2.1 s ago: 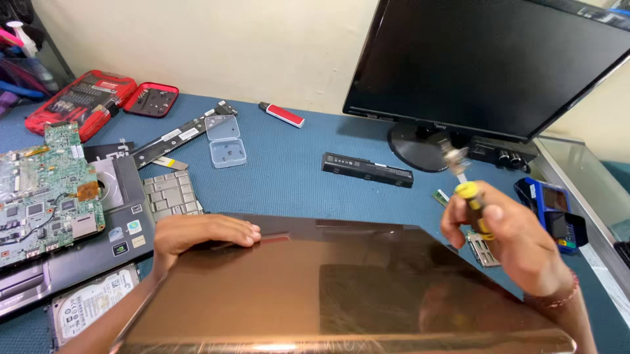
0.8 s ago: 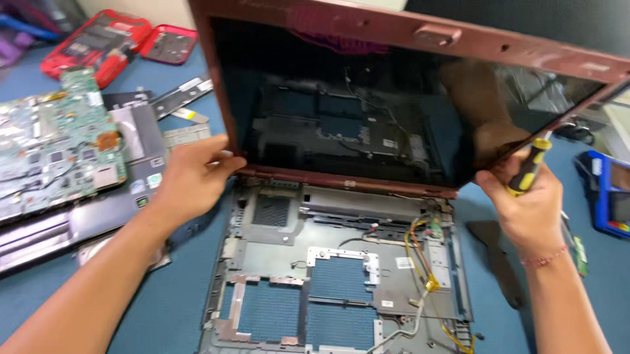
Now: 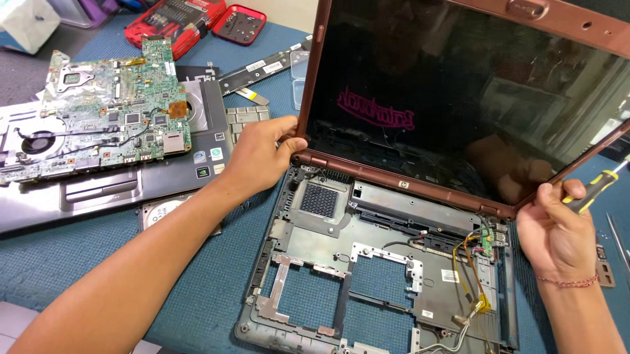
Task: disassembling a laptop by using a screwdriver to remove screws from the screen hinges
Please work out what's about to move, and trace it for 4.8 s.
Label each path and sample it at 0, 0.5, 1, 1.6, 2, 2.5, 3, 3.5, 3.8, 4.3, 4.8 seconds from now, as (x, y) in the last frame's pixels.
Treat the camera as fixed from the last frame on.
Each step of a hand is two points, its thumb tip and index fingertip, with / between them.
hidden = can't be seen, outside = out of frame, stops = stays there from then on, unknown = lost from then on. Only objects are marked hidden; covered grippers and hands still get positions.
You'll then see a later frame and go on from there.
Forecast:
copper-brown laptop with hinged screen: (448, 103) (450, 99) (443, 94) (448, 92) (422, 96) (445, 97) (467, 148) (564, 119) (507, 106) (514, 108) (530, 108)
yellow and black screwdriver: (596, 187) (587, 192) (563, 217) (566, 215) (568, 214) (572, 212) (578, 208) (596, 207) (519, 218) (514, 223) (513, 217)
left hand: (301, 141)/(289, 148) (306, 142)/(316, 126) (303, 112)/(319, 109) (311, 107)/(324, 109) (312, 118)/(319, 84) (354, 17)/outside (521, 111)/(577, 67) (545, 150)/(576, 127) (538, 161)/(556, 156) (537, 161)/(530, 159) (526, 151)/(512, 154)
right hand: (542, 191)/(571, 195) (547, 193)/(576, 192) (558, 193)/(575, 194) (551, 206)/(549, 211) unknown

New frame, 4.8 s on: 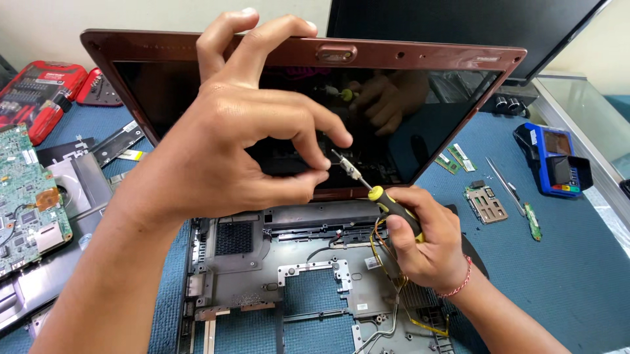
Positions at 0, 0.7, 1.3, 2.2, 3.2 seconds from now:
yellow and black screwdriver: (386, 202) (386, 217) stops
left hand: (328, 158)/(309, 167) (331, 166)/(308, 180) (338, 176)/(329, 170) stops
right hand: (393, 218)/(386, 198) (396, 235)/(387, 213) (395, 239)/(384, 214) (392, 241)/(384, 215) (399, 236)/(387, 209)

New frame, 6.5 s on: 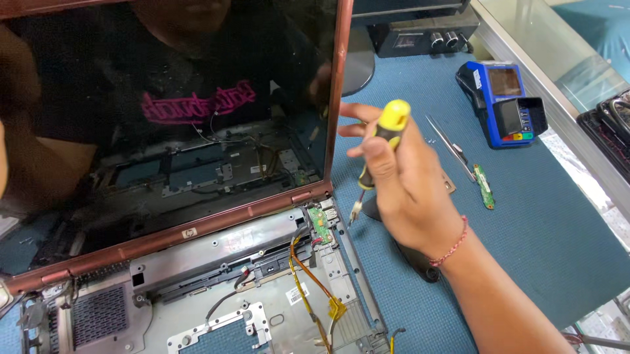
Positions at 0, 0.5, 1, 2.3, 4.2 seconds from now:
yellow and black screwdriver: (378, 155) (355, 163) (345, 162) (322, 167) (308, 170)
right hand: (372, 142)/(355, 132) (357, 157)/(340, 168) (345, 159)/(336, 172) (303, 185)/(306, 146) (278, 176)/(278, 148)

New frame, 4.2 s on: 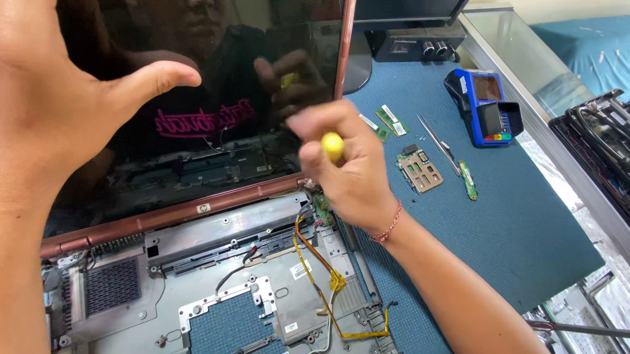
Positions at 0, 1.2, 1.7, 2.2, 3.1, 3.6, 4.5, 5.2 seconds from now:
copper-brown laptop with hinged screen: hidden hidden hidden (192, 107) (136, 96) (96, 108) (87, 115) (91, 118)
yellow and black screwdriver: (331, 148) (309, 177) (313, 168) (332, 157) (306, 171) (269, 187) (288, 183) (289, 186)
right hand: (309, 150)/(302, 131) (304, 148)/(281, 148) (284, 197)/(308, 164) (329, 165)/(315, 145) (330, 192)/(355, 160) (283, 223)/(281, 175) (313, 216)/(311, 176) (313, 214)/(313, 182)

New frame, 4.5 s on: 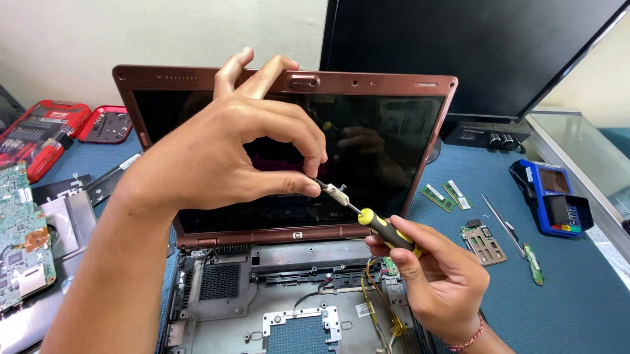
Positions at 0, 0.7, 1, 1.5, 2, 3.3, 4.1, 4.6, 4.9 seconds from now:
copper-brown laptop with hinged screen: (290, 157) (290, 159) (290, 158) (297, 152) (284, 158) (303, 152) (237, 160) (255, 160) (252, 159)
yellow and black screwdriver: (377, 224) (379, 226) (377, 228) (394, 226) hidden hidden (199, 213) (214, 204) hidden
left hand: (317, 193)/(303, 179) (317, 197)/(303, 184) (315, 198)/(303, 184) (316, 204)/(309, 187) (327, 120)/(298, 65) (237, 119)/(225, 114) (212, 176)/(170, 167) (186, 193)/(178, 163) (182, 163)/(195, 154)
right hand: (395, 253)/(395, 222) (395, 252)/(398, 227) (402, 253)/(393, 223) (434, 240)/(407, 221) unknown

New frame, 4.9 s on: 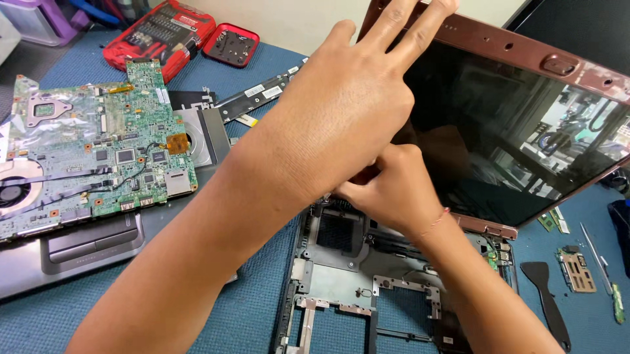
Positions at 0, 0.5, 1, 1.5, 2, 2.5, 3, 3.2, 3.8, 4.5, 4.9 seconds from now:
copper-brown laptop with hinged screen: (468, 128) (467, 127) (466, 126) (468, 126) (469, 126) (468, 125) (467, 125) (466, 125) (463, 124) (460, 114) (493, 121)
left hand: (381, 109)/(387, 104) (384, 112)/(394, 105) (376, 130)/(383, 127) (382, 126)/(389, 125) (383, 118)/(392, 120) (382, 121)/(389, 119) (381, 119)/(390, 115) (385, 120)/(394, 113) (387, 127)/(396, 114) (388, 140)/(406, 83) (403, 139)/(380, 131)
right hand: (344, 172)/(376, 178) (357, 175)/(384, 180) (349, 187)/(367, 182) (347, 183)/(368, 183) (353, 180)/(375, 182) (357, 174)/(377, 182) (359, 174)/(372, 181) (360, 171)/(373, 176) (363, 178)/(386, 182) (348, 179)/(336, 162) (450, 201)/(452, 174)

